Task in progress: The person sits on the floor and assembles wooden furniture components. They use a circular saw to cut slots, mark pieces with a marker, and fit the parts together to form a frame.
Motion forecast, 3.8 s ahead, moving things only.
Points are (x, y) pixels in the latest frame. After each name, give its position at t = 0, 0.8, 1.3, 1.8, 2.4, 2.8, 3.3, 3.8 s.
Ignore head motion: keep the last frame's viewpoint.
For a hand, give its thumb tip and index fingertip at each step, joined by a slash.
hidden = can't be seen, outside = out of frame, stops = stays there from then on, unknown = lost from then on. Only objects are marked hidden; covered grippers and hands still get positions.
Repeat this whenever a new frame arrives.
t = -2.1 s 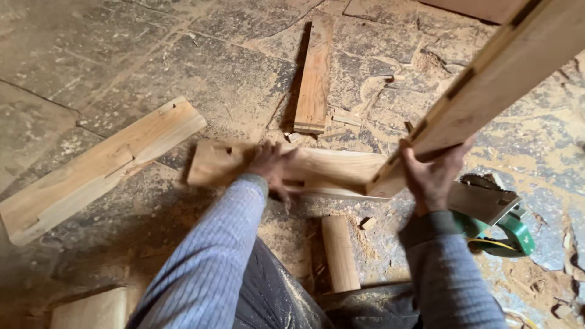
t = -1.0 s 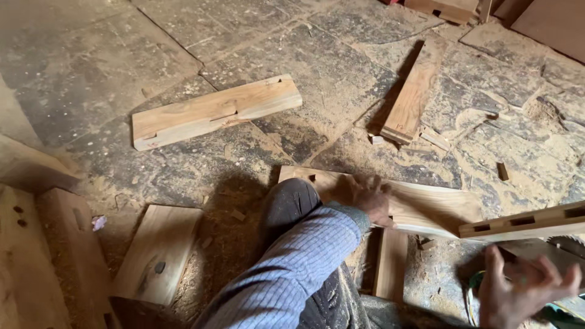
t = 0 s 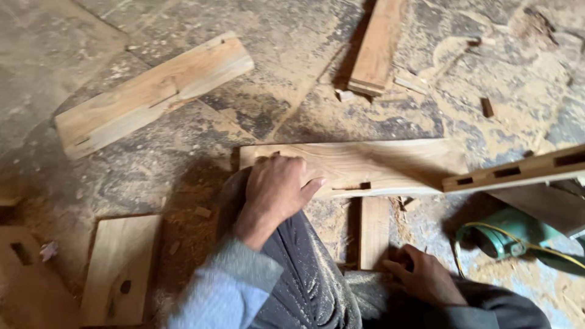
reddish wooden plank with tenons: (378, 44) (382, 53) (419, 47) (405, 176) (362, 120) (299, 67) (351, 61) (321, 62)
short wooden block: (375, 232) (385, 236) (459, 251) stops
left hand: (328, 181)/(322, 180) (365, 73)/(361, 81) (381, 85)/(385, 104) (370, 175)/(362, 204) (356, 118)/(335, 144) (328, 136)/(295, 103) (372, 157)/(336, 133) (355, 167)/(327, 115)
right hand: (388, 262)/(399, 261) (387, 269)/(395, 226) (443, 246)/(468, 215) (405, 228)/(388, 216) (398, 270)/(414, 241) (377, 264)/(407, 239) (373, 265)/(402, 241) (379, 186)/(378, 193)

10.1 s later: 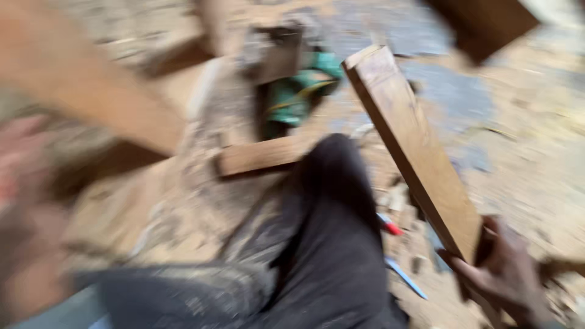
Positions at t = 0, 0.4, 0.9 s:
long narrow wooden rail: (425, 174) (125, 273) (46, 297)
left hand: outside/(38, 163) (130, 281)/(167, 245) outside
right hand: (443, 255)/(474, 227) (245, 279)/(238, 220) (350, 149)/(336, 140)

